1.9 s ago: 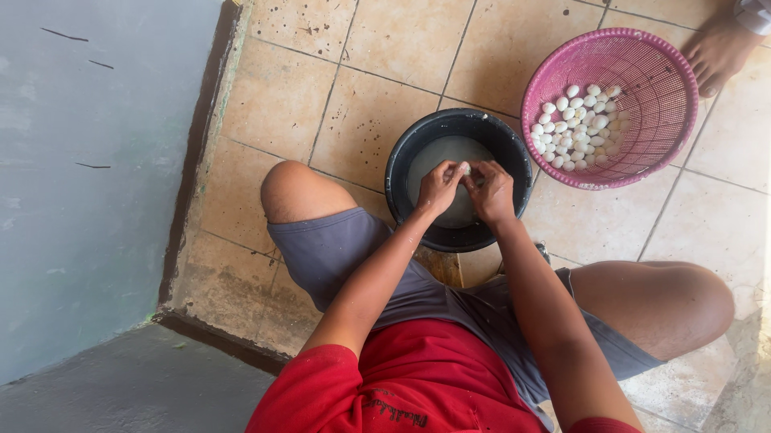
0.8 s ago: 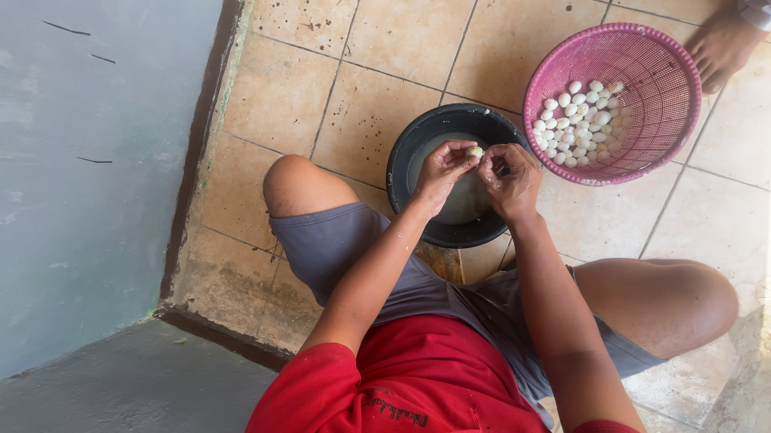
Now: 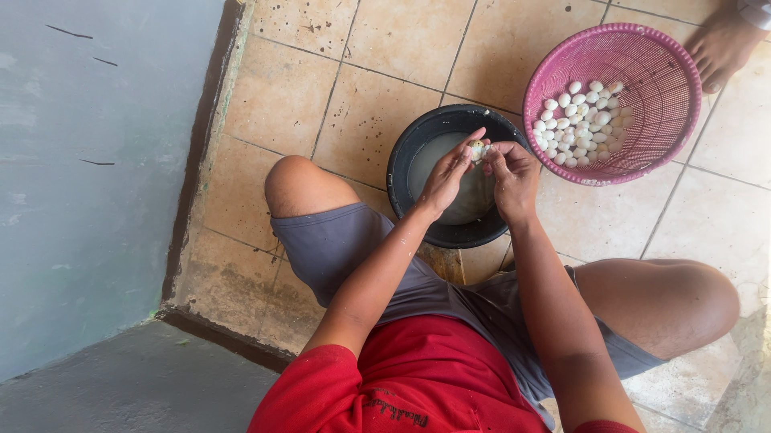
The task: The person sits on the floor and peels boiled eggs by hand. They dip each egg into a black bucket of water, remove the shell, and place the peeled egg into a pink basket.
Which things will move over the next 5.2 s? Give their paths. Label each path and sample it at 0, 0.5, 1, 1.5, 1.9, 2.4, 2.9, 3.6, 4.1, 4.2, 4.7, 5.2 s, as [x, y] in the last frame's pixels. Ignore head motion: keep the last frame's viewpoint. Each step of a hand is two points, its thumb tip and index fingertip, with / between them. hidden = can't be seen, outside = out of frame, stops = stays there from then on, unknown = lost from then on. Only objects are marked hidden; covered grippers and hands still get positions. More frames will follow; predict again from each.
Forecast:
small boiled quail egg: [476, 150] [462, 141] [476, 154] [470, 149] [469, 150] [472, 156] [470, 153] [527, 154] [564, 156] [601, 149] hidden hidden
left hand: [471, 151]/[482, 133] [458, 140]/[472, 128] [476, 157]/[487, 145] [464, 147]/[479, 138] [463, 150]/[474, 136] [474, 156]/[480, 138] [463, 155]/[476, 144] [433, 202]/[434, 202] [529, 139]/[531, 128] [530, 140]/[534, 129] [435, 215]/[440, 199] [463, 216]/[465, 206]
right hand: [490, 148]/[486, 153] [491, 149]/[490, 148] [484, 156]/[489, 155] [507, 146]/[504, 149] [480, 157]/[481, 151] [488, 154]/[483, 156] [520, 147]/[514, 149] [465, 215]/[467, 213] [464, 221]/[466, 212] [467, 220]/[468, 214] [459, 219]/[469, 215] [475, 202]/[476, 195]

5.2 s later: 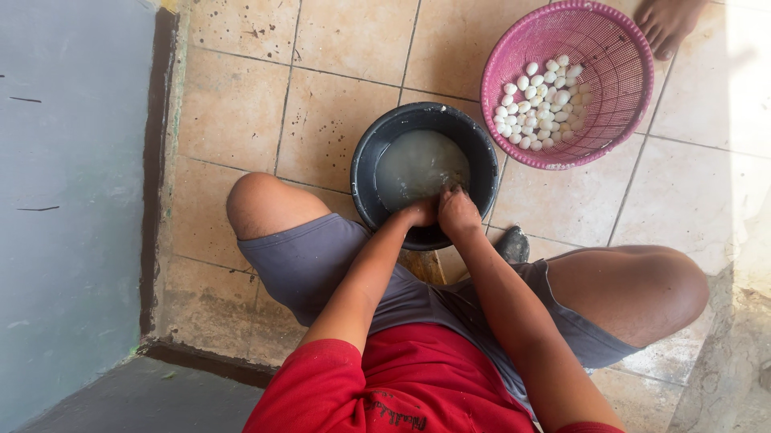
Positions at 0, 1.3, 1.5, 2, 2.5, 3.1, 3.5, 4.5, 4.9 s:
small boiled quail egg: hidden hidden hidden hidden hidden [445, 190] [452, 183] [457, 167] [463, 177]
left hand: [436, 210]/[437, 199] [419, 227]/[417, 228] [420, 226]/[418, 228] [417, 175]/[412, 182] [436, 171]/[450, 181] [436, 181]/[453, 195] [441, 181]/[452, 180] [453, 174]/[460, 153] [461, 185]/[467, 164]
right hand: [445, 196]/[445, 188] [440, 203]/[436, 196] [438, 206]/[435, 197] [437, 194]/[430, 178] [444, 202]/[438, 173] [448, 202]/[443, 175] [454, 197]/[445, 171] [465, 180]/[470, 154] [474, 181]/[480, 177]

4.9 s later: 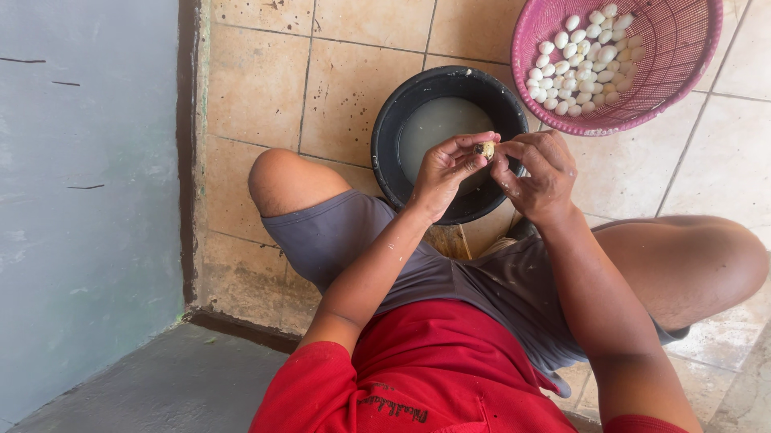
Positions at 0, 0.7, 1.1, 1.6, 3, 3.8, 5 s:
small boiled quail egg: [484, 149] [489, 156] [488, 145] [456, 137] [475, 143] [475, 137] [482, 151]
left hand: [483, 158]/[491, 136] [479, 157]/[497, 141] [483, 147]/[498, 128] [448, 132]/[470, 114] [471, 151]/[476, 131] [464, 137]/[485, 126] [478, 155]/[481, 140]
right hand: [496, 153]/[502, 148] [503, 150]/[509, 150] [507, 144]/[506, 146] [483, 164]/[477, 153] [486, 150]/[489, 145] [502, 145]/[505, 145] [497, 153]/[499, 148]

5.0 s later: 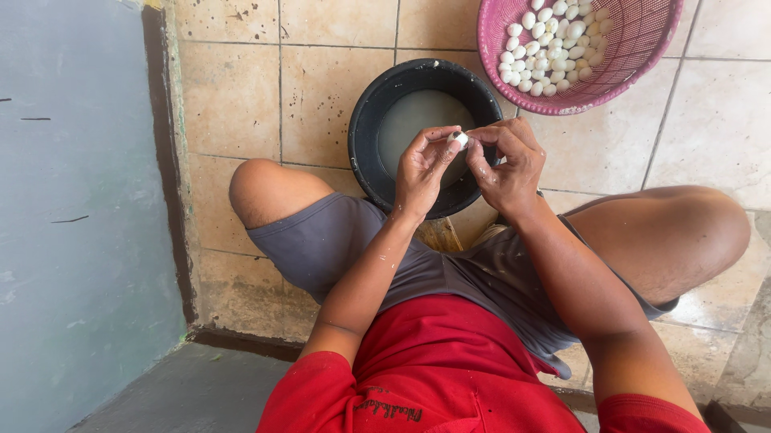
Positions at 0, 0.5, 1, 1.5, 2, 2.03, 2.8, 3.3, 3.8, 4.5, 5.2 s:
small boiled quail egg: [458, 141] [457, 134] [439, 127] [462, 136] [467, 135] [467, 135] [457, 128] [468, 122] [450, 118] [472, 126] [449, 136]
left hand: [455, 146]/[457, 130] [446, 132]/[463, 116] [432, 127]/[444, 111] [465, 145]/[468, 114] [469, 143]/[476, 114] [469, 143]/[476, 114] [461, 135]/[468, 111] [465, 129]/[474, 112] [443, 123]/[447, 101] [461, 136]/[464, 111] [439, 124]/[446, 125]
right hand: [472, 141]/[474, 137] [477, 136]/[473, 140] [466, 141]/[469, 129] [475, 136]/[484, 131] [478, 137]/[490, 136] [479, 137]/[492, 136] [471, 137]/[475, 129] [486, 121]/[484, 121] [471, 145]/[479, 129] [505, 114]/[504, 117] [457, 151]/[461, 141]

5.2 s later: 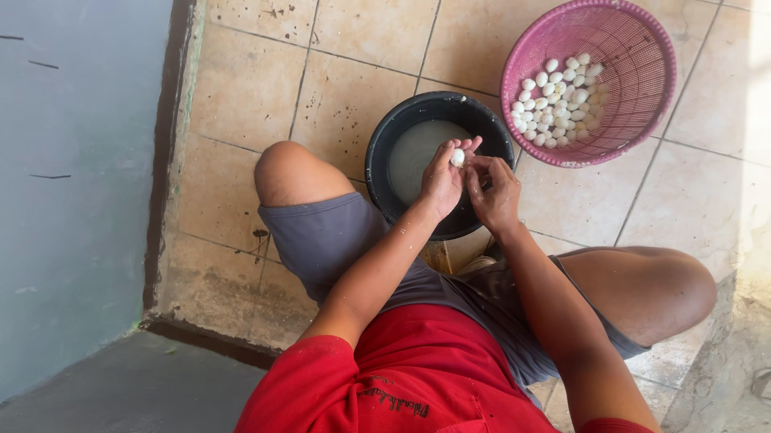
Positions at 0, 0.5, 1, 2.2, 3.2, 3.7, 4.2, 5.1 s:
left hand: [450, 145]/[457, 147] [446, 145]/[454, 148] [413, 194]/[413, 189] [487, 100]/[503, 94] [439, 216]/[438, 210] [441, 191]/[443, 191] [464, 158]/[463, 160] [478, 154]/[479, 152]
right hand: [467, 171]/[473, 162] [468, 165]/[473, 161] [440, 206]/[438, 192] [450, 220]/[454, 215] [454, 212]/[454, 210] [454, 209]/[455, 205] [465, 186]/[472, 167] [481, 163]/[482, 142]

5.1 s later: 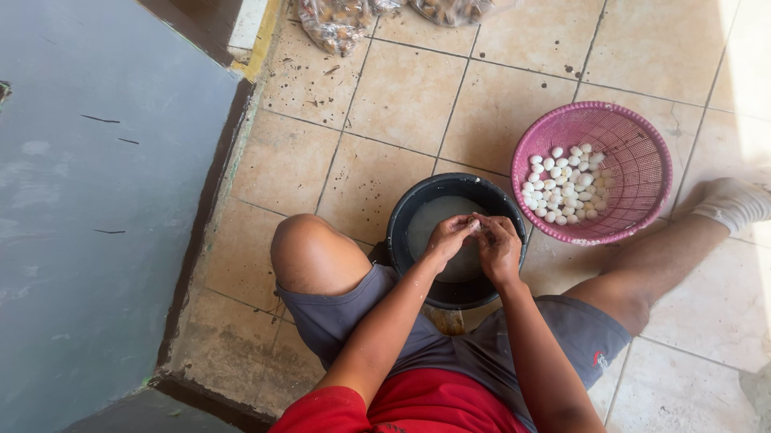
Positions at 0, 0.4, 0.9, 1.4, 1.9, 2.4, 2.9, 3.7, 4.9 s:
small boiled quail egg: [475, 225] [483, 223] [481, 219] [485, 221] [490, 222] [489, 215] [495, 225] [490, 217] [487, 217]
left hand: [476, 223]/[477, 220] [481, 226]/[483, 216] [484, 224]/[479, 217] [486, 224]/[493, 213] [490, 225]/[500, 216] [484, 217]/[492, 204] [490, 225]/[499, 214] [482, 217]/[487, 207] [483, 214]/[490, 213]
right hand: [477, 232]/[477, 214] [484, 228]/[488, 214] [488, 224]/[494, 225] [496, 222]/[500, 222] [497, 226]/[502, 223] [501, 227]/[507, 225] [511, 222]/[510, 226] [493, 228]/[497, 223] [490, 231]/[500, 223]

